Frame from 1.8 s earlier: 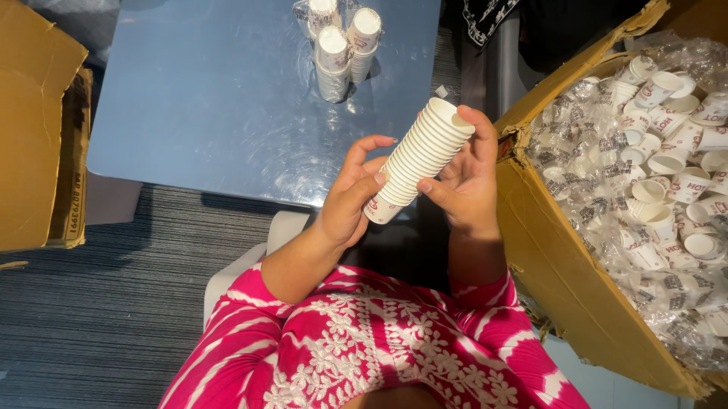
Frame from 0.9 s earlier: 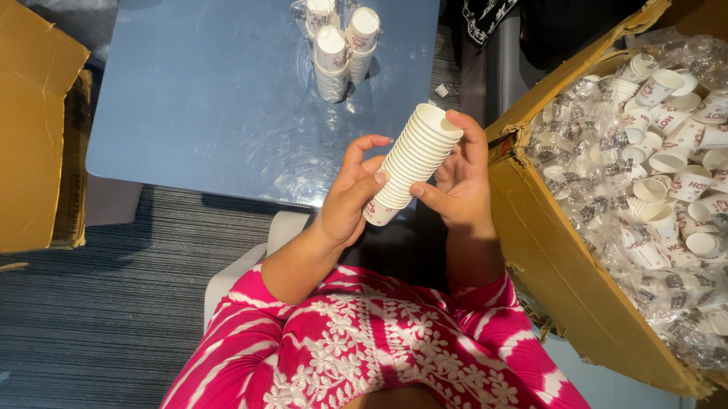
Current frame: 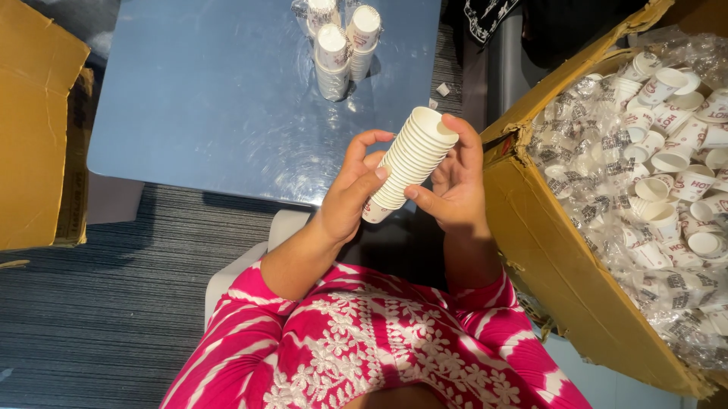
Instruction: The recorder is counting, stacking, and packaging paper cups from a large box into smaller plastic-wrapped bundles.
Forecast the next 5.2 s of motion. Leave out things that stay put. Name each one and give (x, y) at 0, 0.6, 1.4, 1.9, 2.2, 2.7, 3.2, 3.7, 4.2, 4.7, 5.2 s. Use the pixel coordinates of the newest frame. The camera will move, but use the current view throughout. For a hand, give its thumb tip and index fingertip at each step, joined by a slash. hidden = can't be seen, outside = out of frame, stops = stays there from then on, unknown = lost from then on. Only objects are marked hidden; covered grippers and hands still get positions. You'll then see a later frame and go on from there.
tall stack of white paper cups: (409, 165) (408, 170) (406, 173) (407, 176) (406, 178) (405, 181) (403, 184) (402, 185) (401, 185) (393, 183) (384, 148)
left hand: (383, 167)/(389, 135) (386, 175)/(398, 142) (387, 176)/(403, 147) (385, 173)/(407, 149) (387, 171)/(407, 151) (385, 171)/(408, 155) (381, 176)/(406, 159) (382, 177)/(407, 162) (384, 177)/(406, 162) (375, 165)/(404, 147) (338, 128)/(392, 125)
right hand: (408, 190)/(448, 120) (408, 200)/(446, 124) (407, 205)/(444, 128) (407, 208)/(441, 132) (405, 211)/(440, 134) (407, 213)/(436, 137) (405, 222)/(428, 146) (405, 224)/(428, 149) (403, 223)/(426, 149) (393, 209)/(411, 135) (416, 193)/(424, 143)

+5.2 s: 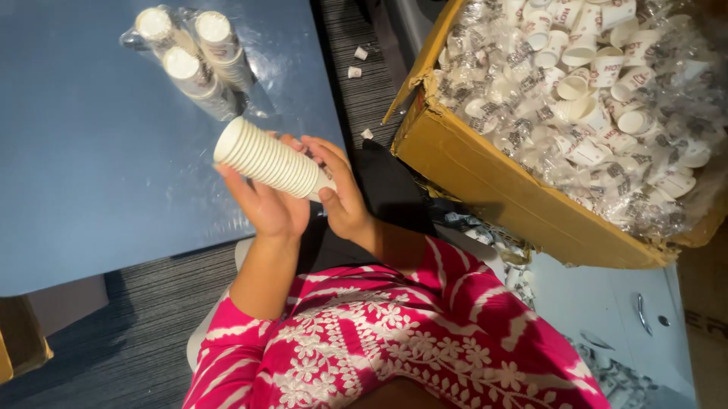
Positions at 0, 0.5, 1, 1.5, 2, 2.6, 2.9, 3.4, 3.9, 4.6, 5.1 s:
tall stack of white paper cups: (273, 161) (247, 191) (267, 194) (315, 188) (317, 184) (288, 191) (270, 195) (312, 203) (230, 189) (315, 177) (397, 82)
clear plastic sleeve: hidden hidden hidden hidden hidden hidden (510, 96) (510, 37) (151, 134) (151, 134) (283, 161)
left hand: (219, 160)/(274, 134) (190, 193)/(250, 173) (228, 200)/(270, 171) (329, 198)/(312, 166) (337, 197)/(310, 150) (296, 197)/(277, 157) (263, 194)/(255, 152) (298, 208)/(306, 159) (176, 177)/(195, 137) (236, 184)/(223, 145) (262, 182)/(246, 167)
right hand: (319, 194)/(311, 140) (563, 6)/(565, 22) (577, 36)/(578, 23) (348, 182)/(350, 170) (345, 192)/(342, 184) (512, 98)/(534, 68) (513, 113)/(513, 103) (514, 90)/(512, 82) (322, 181)/(323, 154) (321, 204)/(330, 128) (386, 123)/(451, 36)

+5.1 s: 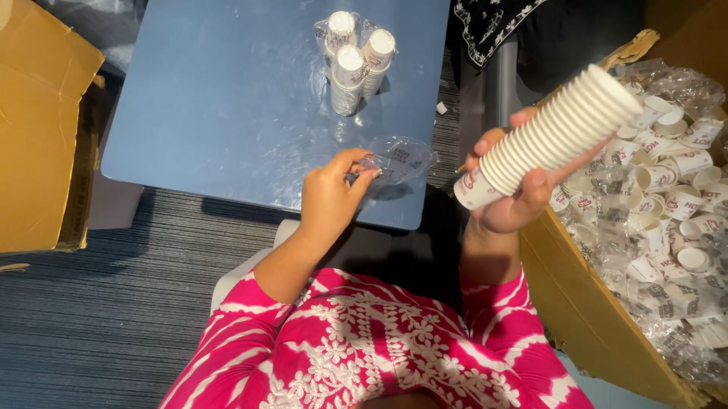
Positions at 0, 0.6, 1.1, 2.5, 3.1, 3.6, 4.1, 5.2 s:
tall stack of white paper cups: (548, 136) (446, 110) (451, 119) (399, 167) (374, 179) (405, 193) (395, 203) (358, 198)
clear plastic sleeve: (398, 161) (413, 189) (409, 181) (379, 174) (376, 177) (406, 189) (402, 194) (358, 198)
left hand: (373, 171)/(365, 154) (404, 206)/(398, 172) (418, 200)/(398, 165) (398, 185)/(390, 149) (371, 172)/(383, 163) (388, 209)/(365, 170) (411, 202)/(396, 184) (400, 199)/(350, 177)
right hand: (530, 165)/(609, 118) (447, 118)/(475, 53) (434, 149)/(494, 87) (403, 203)/(426, 140) (382, 194)/(374, 175) (422, 170)/(430, 165) (450, 173)/(464, 159) (375, 157)/(363, 140)

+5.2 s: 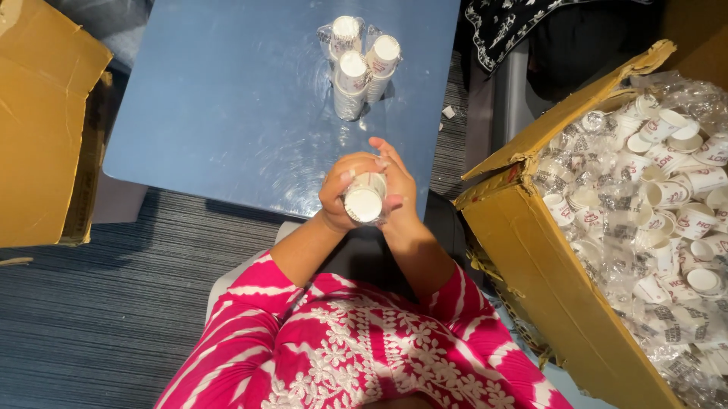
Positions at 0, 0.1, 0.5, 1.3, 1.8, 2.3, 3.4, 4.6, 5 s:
tall stack of white paper cups: (364, 200) (362, 202) (358, 180) (317, 67) (333, 71) (324, 78) (320, 72) (365, 73) (365, 73)
clear plastic sleeve: (364, 200) (362, 202) (358, 180) (317, 67) (333, 71) (324, 78) (320, 72) (365, 73) (365, 73)
plastic-wrapped cup bundle: (350, 85) (350, 85) (350, 85) (350, 85) (354, 90) (356, 98) (349, 94) (388, 106) (388, 106)
plastic-wrapped cup bundle: (381, 65) (381, 65) (381, 65) (382, 69) (383, 74) (381, 79) (377, 73) (411, 85) (411, 85)
plastic-wrapped cup bundle: (345, 39) (345, 39) (345, 39) (345, 39) (360, 36) (353, 41) (343, 39) (391, 50) (391, 50)
left hand: (406, 202)/(356, 179) (398, 204)/(348, 171) (379, 184)/(350, 149) (303, 72)/(306, 45) (307, 54)/(334, 72) (286, 66)/(308, 43) (295, 76)/(303, 55) (475, 193)/(490, 180) (593, 207)/(615, 160)
right hand: (382, 159)/(370, 142) (381, 159)/(367, 144) (376, 156)/(361, 144) (427, 69)/(408, 51) (405, 73)/(388, 60) (408, 81)/(393, 58) (398, 82)/(394, 62) (619, 243)/(624, 221) (591, 182)/(594, 176)

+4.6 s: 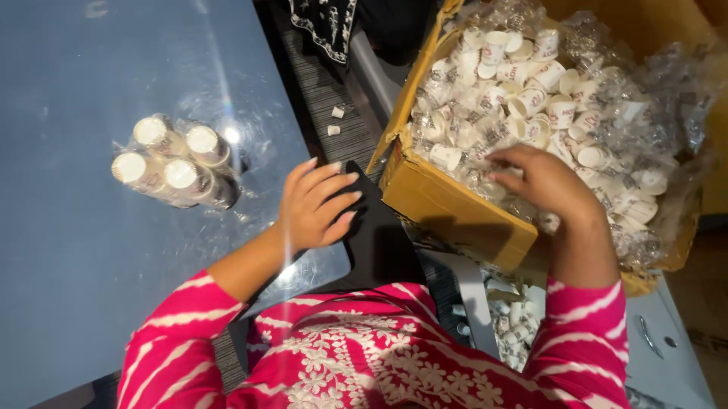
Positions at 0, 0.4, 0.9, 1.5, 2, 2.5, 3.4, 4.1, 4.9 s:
left hand: (351, 211)/(354, 194) (458, 162)/(448, 117) (452, 163)/(445, 127) (454, 173)/(450, 133) (451, 170)/(447, 130) (459, 168)/(443, 126) (453, 173)/(445, 128) (455, 167)/(447, 126) (451, 173)/(444, 128)
right hand: (495, 179)/(490, 158) (452, 136)/(452, 130) (503, 186)/(490, 177) (462, 140)/(448, 115) (473, 161)/(472, 151) (470, 147)/(473, 139) (479, 130)/(478, 123) (481, 134)/(467, 126) (472, 137)/(472, 127)

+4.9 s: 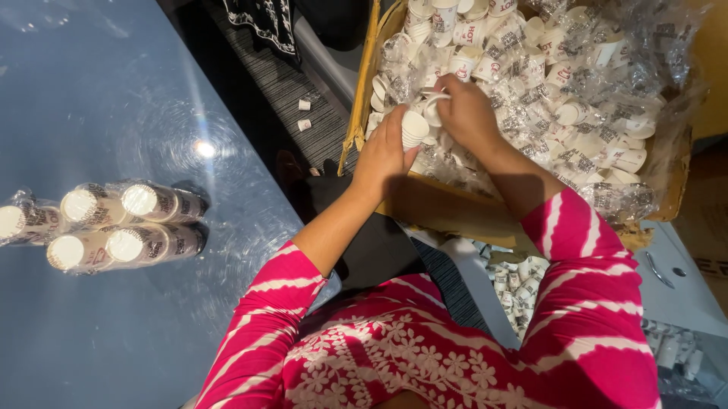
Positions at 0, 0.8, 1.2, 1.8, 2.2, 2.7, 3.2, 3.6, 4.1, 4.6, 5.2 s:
white paper cup: hidden (463, 119) (442, 120) hidden hidden hidden hidden hidden hidden hidden hidden
white paper cup: hidden hidden hidden hidden hidden (454, 82) (456, 76) (462, 58) hidden hidden hidden
left hand: (420, 149)/(402, 103) (419, 156)/(422, 112) (424, 162)/(407, 91) (420, 160)/(408, 99) (423, 162)/(418, 101) (422, 157)/(417, 106) (423, 159)/(420, 108) (424, 159)/(405, 92) (424, 155)/(418, 104) (421, 156)/(409, 95) (420, 156)/(411, 102)
right hand: (437, 106)/(435, 95) (476, 107)/(478, 102) (445, 103)/(446, 101) (450, 79)/(450, 67) (426, 144)/(421, 136) (473, 65)/(477, 37) (453, 82)/(464, 58) (483, 63)/(483, 46) (452, 78)/(453, 63) (432, 52)/(430, 44) (433, 107)/(419, 116)

